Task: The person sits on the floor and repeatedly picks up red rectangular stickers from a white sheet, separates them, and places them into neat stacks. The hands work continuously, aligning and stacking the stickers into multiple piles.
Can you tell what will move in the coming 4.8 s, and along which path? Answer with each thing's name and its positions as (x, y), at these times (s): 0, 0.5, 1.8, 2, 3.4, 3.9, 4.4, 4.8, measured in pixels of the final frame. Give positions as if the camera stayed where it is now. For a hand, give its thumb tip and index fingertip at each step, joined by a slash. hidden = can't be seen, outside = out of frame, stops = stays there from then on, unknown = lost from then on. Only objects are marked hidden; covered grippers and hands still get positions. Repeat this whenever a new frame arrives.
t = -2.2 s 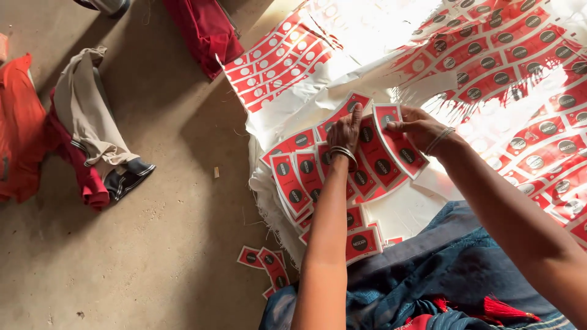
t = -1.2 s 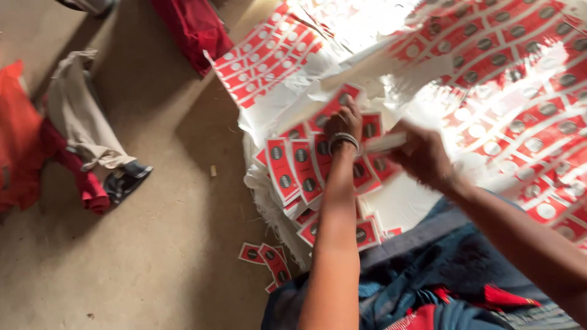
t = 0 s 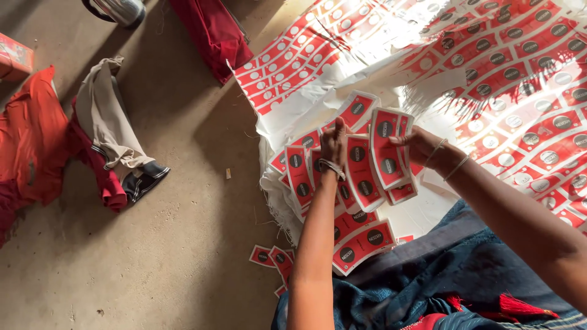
bundle of red stickers: (390, 151) (387, 162) (421, 271) (443, 327) outside hidden hidden hidden
thick bundle of red stickers: (305, 172) (305, 172) (305, 172) (305, 172) (305, 172) (305, 172) (305, 172) (342, 172)
left hand: (341, 118)/(350, 137) (349, 121)/(357, 142) (432, 273)/(440, 252) (430, 308)/(448, 281) outside outside/(408, 323) (365, 223)/(369, 217) (313, 171)/(295, 162)
right hand: (389, 137)/(378, 131) (382, 151)/(376, 139) (426, 210)/(411, 195) (414, 275)/(397, 254) outside unknown

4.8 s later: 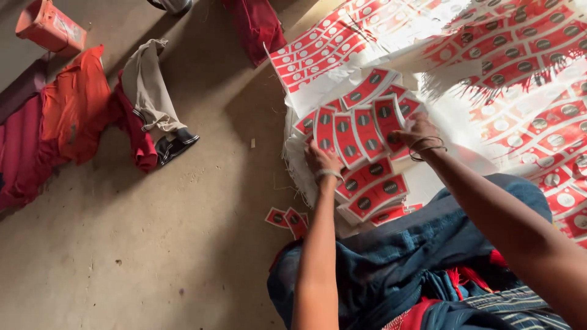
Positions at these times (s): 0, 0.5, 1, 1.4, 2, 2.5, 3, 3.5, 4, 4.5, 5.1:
thick bundle of red stickers: (362, 133) (356, 140) (360, 140) (369, 171) (384, 234) (363, 211) (374, 234) (387, 267) (407, 302) (418, 287) (433, 262)
left hand: (329, 150)/(313, 140) (336, 151)/(318, 154) (337, 161)/(331, 150) (347, 177)/(338, 172) (349, 230)/(342, 213) (330, 222)/(321, 213) (349, 236)/(342, 222) (362, 262)/(357, 240) (378, 295)/(380, 278) (377, 278)/(371, 267) (326, 255)/(332, 244)
right hand: (393, 137)/(410, 120) (382, 139)/(381, 128) (386, 146)/(385, 136) (396, 163)/(397, 154) (431, 221)/(427, 211) (416, 186)/(411, 181) (397, 213)/(388, 197) (425, 239)/(397, 216) (443, 306)/(427, 270) (458, 271)/(440, 253) (437, 248)/(432, 235)

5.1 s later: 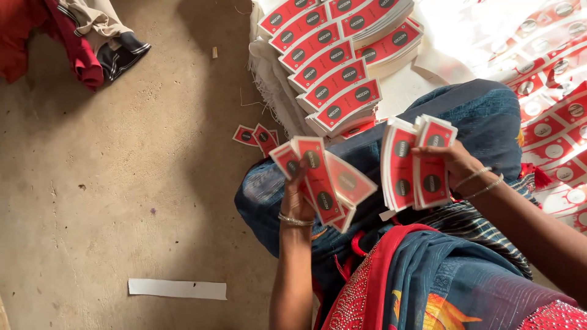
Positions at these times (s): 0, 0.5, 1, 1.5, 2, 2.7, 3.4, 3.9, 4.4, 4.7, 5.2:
thick bundle of red stickers: (413, 167) (392, 175) (385, 176) (396, 188) (364, 88) (343, 71) stops
thin bundle of red stickers: hidden hidden hidden hidden (292, 125) (302, 120) (306, 158) (312, 159) (297, 172) (319, 173) (368, 182)
left hand: (305, 164)/(312, 155) (362, 164)/(363, 151) (354, 172)/(349, 155) (367, 184)/(371, 169) (283, 111)/(288, 101) (294, 107)/(294, 98) (290, 132)/(295, 126) (292, 144)/(306, 132) (267, 154)/(288, 142) (286, 153)/(317, 136) (376, 178)/(375, 165)
right hand: (418, 154)/(414, 143) (401, 158)/(400, 148) (395, 158)/(392, 144) (431, 171)/(404, 161) (380, 71)/(365, 70) (333, 84)/(335, 80) (383, 105)/(395, 101) (327, 159)/(328, 165) (309, 133)/(295, 120) (320, 157)/(315, 138) (371, 148)/(367, 128)

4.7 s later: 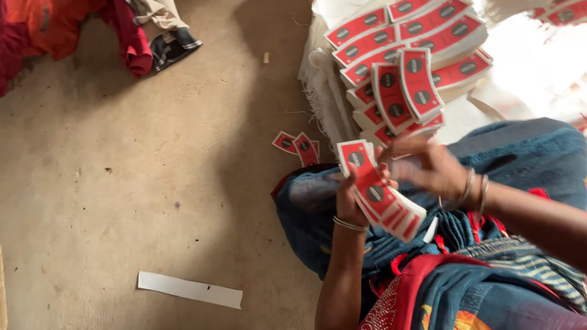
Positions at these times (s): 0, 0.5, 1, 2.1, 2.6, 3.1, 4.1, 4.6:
thick bundle of red stickers: (406, 88) (406, 88) (406, 88) (406, 88) (393, 101) (448, 135) (448, 135) (389, 85)
thin bundle of red stickers: (376, 188) (421, 206) (583, 161) hidden hidden hidden hidden hidden
left hand: (345, 163)/(379, 150) (433, 203)/(430, 189) outside (367, 119)/(367, 115) (375, 106)/(359, 110) (409, 93)/(427, 94) (440, 156)/(416, 122) (353, 80)/(329, 63)
right hand: (389, 173)/(384, 153) (429, 171)/(424, 150) outside/(580, 170) outside (396, 93)/(411, 87) (466, 122)/(450, 95) (459, 128)/(462, 86) (403, 99)/(405, 56)

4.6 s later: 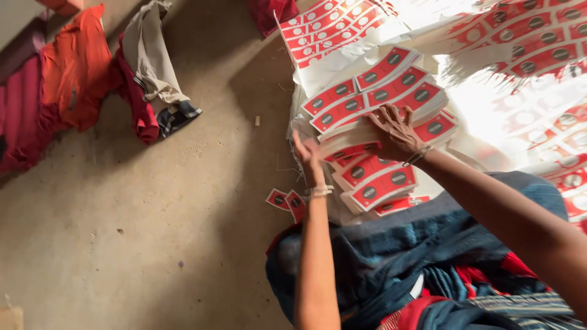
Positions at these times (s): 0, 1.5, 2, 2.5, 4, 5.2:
thick bundle of red stickers: (350, 143) outside hidden hidden hidden hidden
stack of curved red stickers: (383, 67) (383, 67) (383, 67) (383, 67) (385, 85) (324, 78)
left hand: (318, 141)/(297, 127) (531, 238)/(509, 196) (442, 274)/(439, 259) (310, 193)/(309, 186) (347, 94)/(344, 89) (361, 106)/(354, 98)
right hand: (368, 152)/(364, 116) (552, 209)/(539, 195) unknown

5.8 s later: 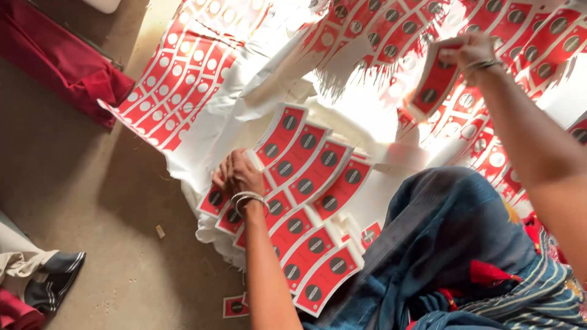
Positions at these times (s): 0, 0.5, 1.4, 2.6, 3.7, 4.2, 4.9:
stack of curved red stickers: (435, 81) (477, 83) (477, 83) (477, 83) hidden hidden hidden
stack of curved red stickers: (296, 155) (296, 155) (305, 157) (306, 152) (306, 164) (309, 152) (341, 103)
left hand: (243, 158)/(242, 151) (249, 157)/(247, 151) (294, 164)/(283, 152) (310, 150)/(293, 144) (293, 155)/(296, 152) (280, 165)/(282, 154) (297, 178)/(287, 157)
right hand: (441, 51)/(440, 43) (451, 63)/(454, 56) (326, 145)/(325, 121) (326, 155)/(324, 146) (308, 147)/(313, 121) (309, 118)/(319, 103) (341, 62)/(336, 44)

